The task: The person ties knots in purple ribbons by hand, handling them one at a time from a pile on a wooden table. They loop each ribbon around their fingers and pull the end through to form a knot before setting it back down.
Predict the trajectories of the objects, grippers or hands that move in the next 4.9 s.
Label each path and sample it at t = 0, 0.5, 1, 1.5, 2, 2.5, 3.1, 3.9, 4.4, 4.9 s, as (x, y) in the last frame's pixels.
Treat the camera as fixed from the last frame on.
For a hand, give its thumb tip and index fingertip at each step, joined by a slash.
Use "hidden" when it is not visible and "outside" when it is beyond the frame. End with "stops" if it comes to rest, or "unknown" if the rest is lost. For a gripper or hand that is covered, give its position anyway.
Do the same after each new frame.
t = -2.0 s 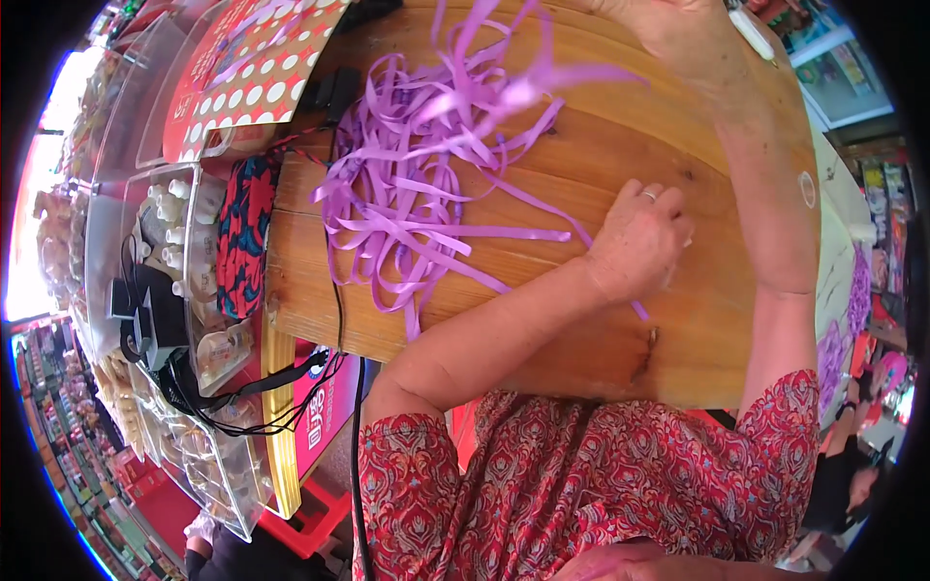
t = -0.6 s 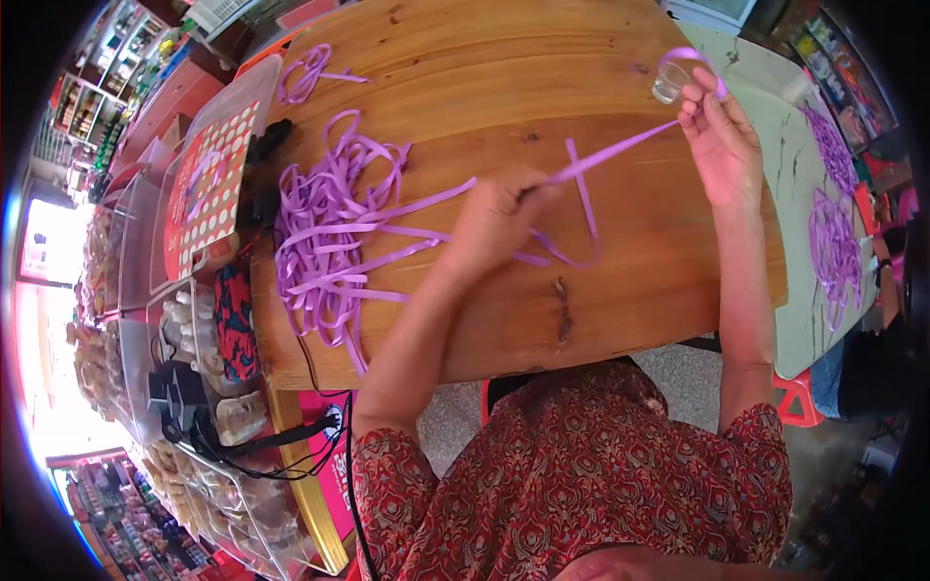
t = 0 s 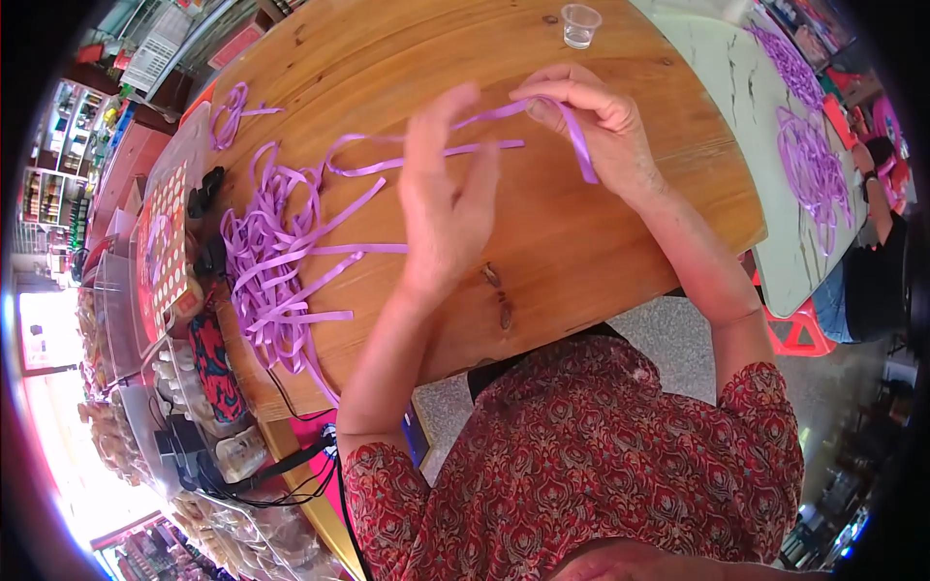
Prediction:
purple satin ribbon: (487, 116) (533, 121) (519, 117) (514, 118) (483, 139) (479, 134) (508, 140) (475, 114) stops
left hand: (478, 137)/(468, 94) (523, 120)/(531, 128) (528, 129)/(527, 131) (506, 125)/(511, 126) (526, 128)/(525, 123) (511, 124)/(510, 117) (499, 132)/(501, 131) (518, 130)/(517, 120) (517, 127)/(522, 127) (518, 133)/(519, 137)
right hand: (536, 112)/(519, 97) (539, 124)/(517, 107) (554, 94)/(529, 89) (543, 117)/(515, 99) (549, 128)/(527, 112) (542, 135)/(532, 124) (550, 130)/(540, 122) (534, 125)/(513, 102) (539, 134)/(519, 111) (545, 135)/(527, 118)

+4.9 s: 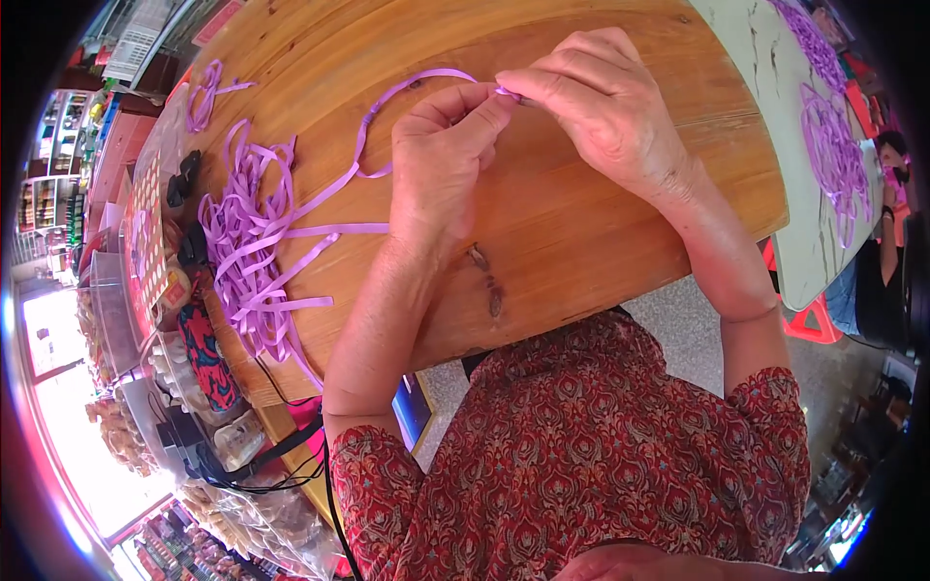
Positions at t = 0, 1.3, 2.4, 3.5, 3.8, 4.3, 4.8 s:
purple satin ribbon: (453, 74) (451, 71) (466, 70) (468, 68) (472, 68) (468, 70) (492, 96)
left hand: (507, 93)/(510, 97) (509, 93)/(510, 85) (514, 104)/(514, 85) (517, 98)/(519, 88) (520, 96)/(521, 89) (511, 93)/(513, 89) (453, 77)/(462, 73)
right hand: (542, 94)/(518, 75) (544, 75)/(524, 79) (542, 91)/(535, 81) (563, 84)/(553, 69) (572, 85)/(562, 71) (555, 86)/(550, 69) (539, 88)/(529, 53)

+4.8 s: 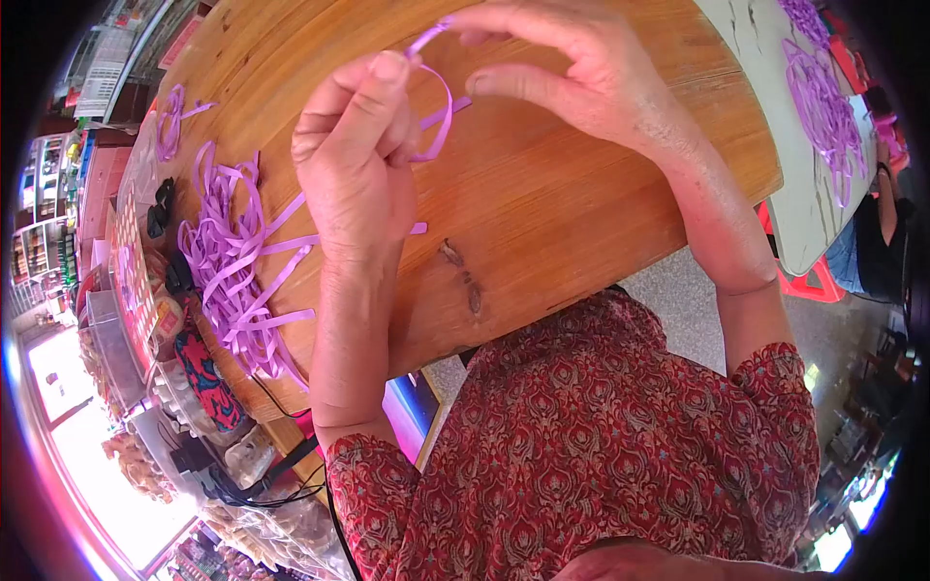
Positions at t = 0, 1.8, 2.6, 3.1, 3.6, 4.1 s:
purple satin ribbon: (436, 84) (471, 55) (488, 71) (444, 93) (474, 77) (348, 119)
left hand: (391, 70)/(401, 65) (455, 77)/(453, 56) (498, 97)/(486, 70) (423, 87)/(414, 42) (457, 89)/(460, 86) (458, 91)/(477, 85)
right hand: (487, 68)/(472, 32) (486, 50)/(477, 55) (502, 62)/(501, 75) (492, 78)/(494, 72) (502, 68)/(487, 53) (493, 79)/(466, 64)

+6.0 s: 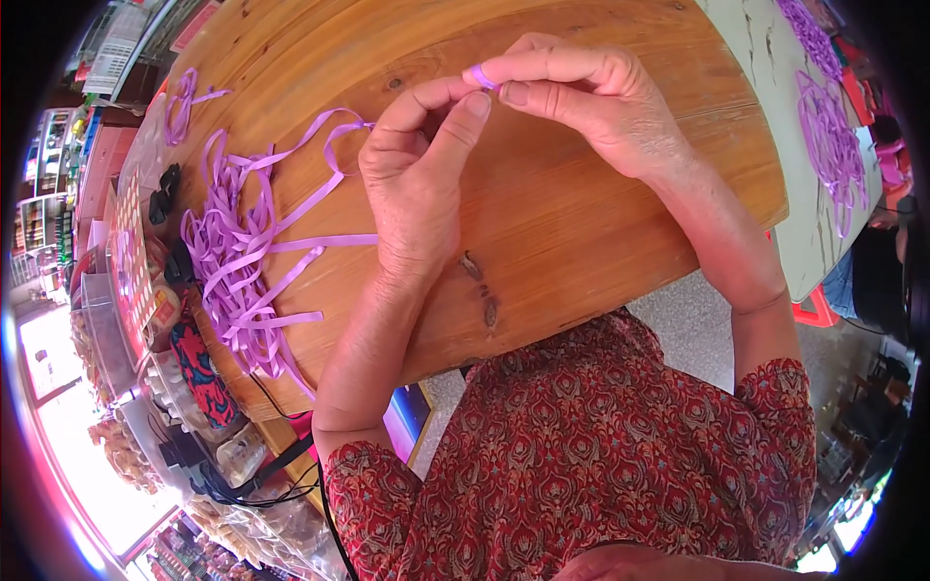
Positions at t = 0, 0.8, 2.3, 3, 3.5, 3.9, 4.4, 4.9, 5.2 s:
purple satin ribbon: (480, 78) (488, 95) (484, 96) (490, 97) (502, 106) (506, 99) (470, 91) (483, 95) (486, 93)
left hand: (478, 104)/(475, 84) (478, 104)/(488, 94) (485, 105)/(479, 94) (491, 109)/(484, 93) (499, 115)/(495, 102) (482, 97)/(490, 90) (446, 97)/(448, 97) (459, 97)/(461, 94) (456, 101)/(456, 96)
right hand: (514, 98)/(478, 80) (519, 106)/(498, 88) (517, 101)/(525, 87) (530, 110)/(527, 98) (532, 101)/(528, 88) (531, 100)/(521, 82) (642, 459)/(606, 487) (722, 435)/(626, 411) (705, 507)/(647, 505)

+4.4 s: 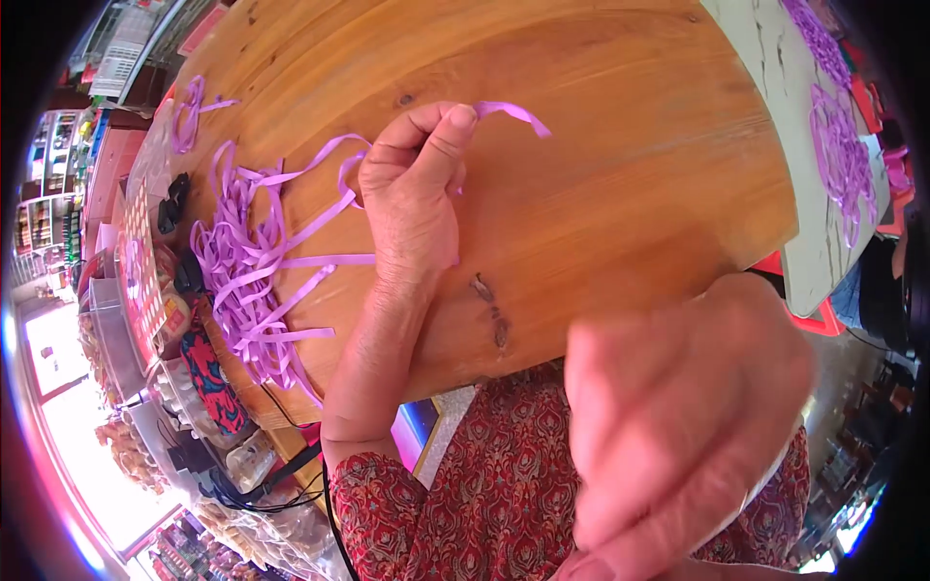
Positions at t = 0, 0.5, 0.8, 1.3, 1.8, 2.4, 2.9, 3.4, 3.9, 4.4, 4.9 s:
purple satin ribbon: (484, 109) (498, 113) (501, 112) (523, 134) (528, 133) (538, 149) (533, 117) (511, 117) (522, 141) (516, 158) (506, 126)
left hand: (459, 115)/(462, 114) (473, 115)/(475, 112) (470, 119)/(470, 114) (501, 135)/(498, 130) (506, 134)/(505, 130) (507, 133)/(502, 120) (522, 142)/(522, 120) (524, 143)/(520, 121) (522, 142)/(528, 132) (525, 146)/(520, 138) (506, 130)/(503, 121)
right hand: (646, 490)/(611, 516) (720, 476)/(634, 452) (702, 533)/(649, 531) (555, 150)/(531, 121) (550, 151)/(531, 125) (596, 178)/(582, 168) (571, 136)/(535, 101) (553, 134)/(529, 107) (557, 139)/(542, 119) (566, 122)/(531, 108) (544, 139)/(546, 118)

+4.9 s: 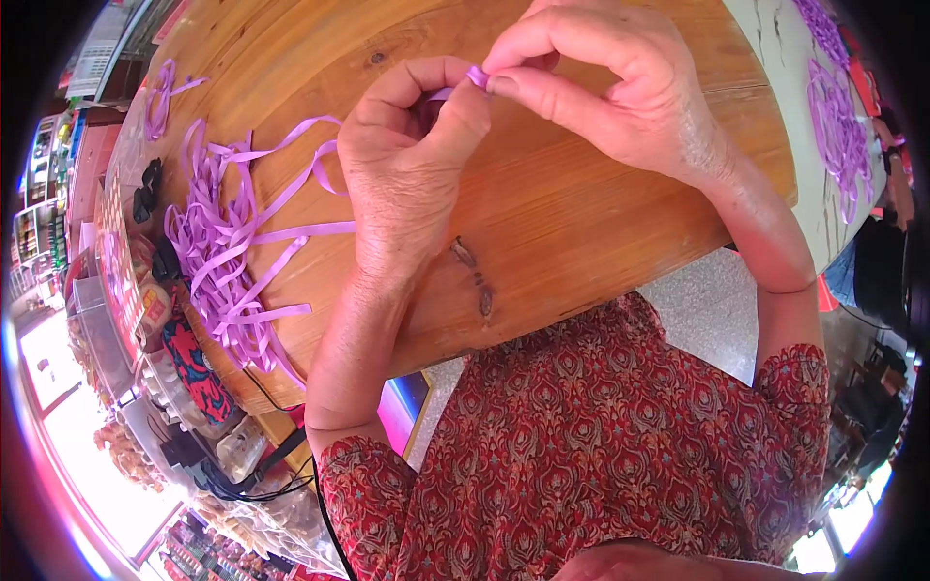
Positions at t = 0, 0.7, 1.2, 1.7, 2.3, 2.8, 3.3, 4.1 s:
purple satin ribbon: (475, 78) (467, 72) (487, 76) (505, 77) (496, 74) (500, 80) (501, 85) (528, 106)
left hand: (478, 85)/(474, 76) (452, 82)/(464, 72) (476, 92)/(477, 75) (490, 97)/(485, 74) (468, 87)/(467, 80) (475, 93)/(474, 85) (514, 116)/(506, 83) (483, 140)/(481, 108)
right hand: (517, 88)/(518, 64) (495, 71)/(485, 58) (515, 82)/(519, 72) (525, 63)/(519, 60) (532, 96)/(501, 10) (550, 84)/(542, 62) outside (567, 149)/(527, 58)

